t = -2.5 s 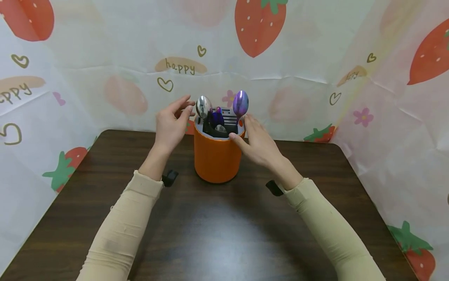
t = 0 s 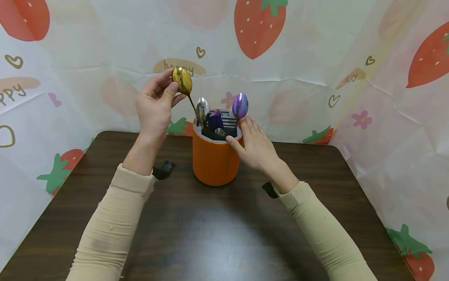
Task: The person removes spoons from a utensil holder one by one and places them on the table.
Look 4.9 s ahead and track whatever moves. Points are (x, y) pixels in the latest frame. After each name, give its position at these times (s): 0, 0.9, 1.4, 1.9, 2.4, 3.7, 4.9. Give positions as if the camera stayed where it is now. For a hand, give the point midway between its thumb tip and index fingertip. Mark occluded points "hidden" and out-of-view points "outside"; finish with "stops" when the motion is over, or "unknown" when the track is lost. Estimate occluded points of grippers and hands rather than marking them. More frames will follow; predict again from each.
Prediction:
long gold spoon: (192, 102) (157, 94) (147, 125) (135, 159) (116, 183) (100, 196) (100, 197)
left hand: (178, 81) (138, 72) (138, 102) (134, 131) (126, 151) (113, 167) (116, 145)

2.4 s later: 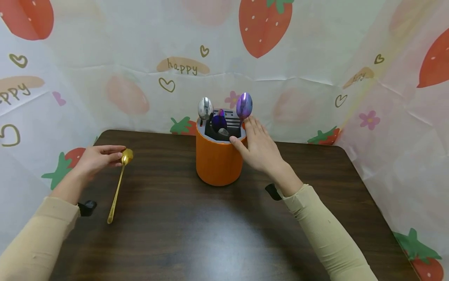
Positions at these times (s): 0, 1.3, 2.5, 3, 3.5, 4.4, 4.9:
long gold spoon: (119, 183) (103, 195) stops
left hand: (130, 150) (117, 165) (119, 144) (140, 128) (177, 114) (203, 107) (207, 107)

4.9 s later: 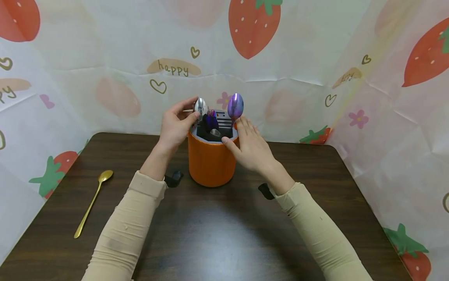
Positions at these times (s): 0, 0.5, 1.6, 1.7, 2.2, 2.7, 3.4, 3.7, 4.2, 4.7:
silver spoon with patterned handle: (202, 122) (202, 122) (193, 114) (192, 112) (172, 98) (150, 107) (141, 158) (135, 174) (121, 191) (112, 196)
left hand: (199, 108) (198, 108) (182, 90) (177, 87) (151, 73) (129, 81) (135, 125) (139, 140) (135, 157) (125, 161)

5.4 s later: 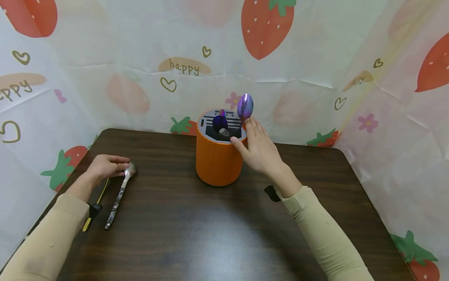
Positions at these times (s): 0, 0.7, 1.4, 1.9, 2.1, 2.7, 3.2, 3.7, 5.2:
left hand: (133, 161) (133, 163) (132, 163) (138, 146) (144, 135) (177, 107) (218, 98) (234, 97) (237, 93)

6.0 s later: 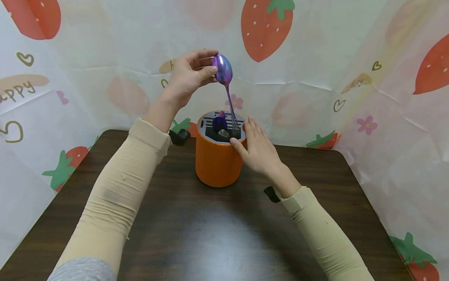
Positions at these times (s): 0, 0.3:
iridescent spoon with ornate handle: (229, 95) (220, 83)
left hand: (216, 67) (203, 57)

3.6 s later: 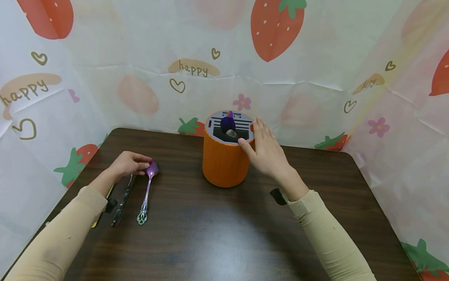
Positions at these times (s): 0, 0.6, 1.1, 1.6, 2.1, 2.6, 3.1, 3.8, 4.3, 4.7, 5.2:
iridescent spoon with ornate handle: (148, 190) (148, 191) (148, 211) stops
left hand: (154, 162) (154, 162) (154, 161) (162, 144) (177, 123) (207, 109) (224, 112) (227, 115) (226, 113) (224, 108) (217, 96)

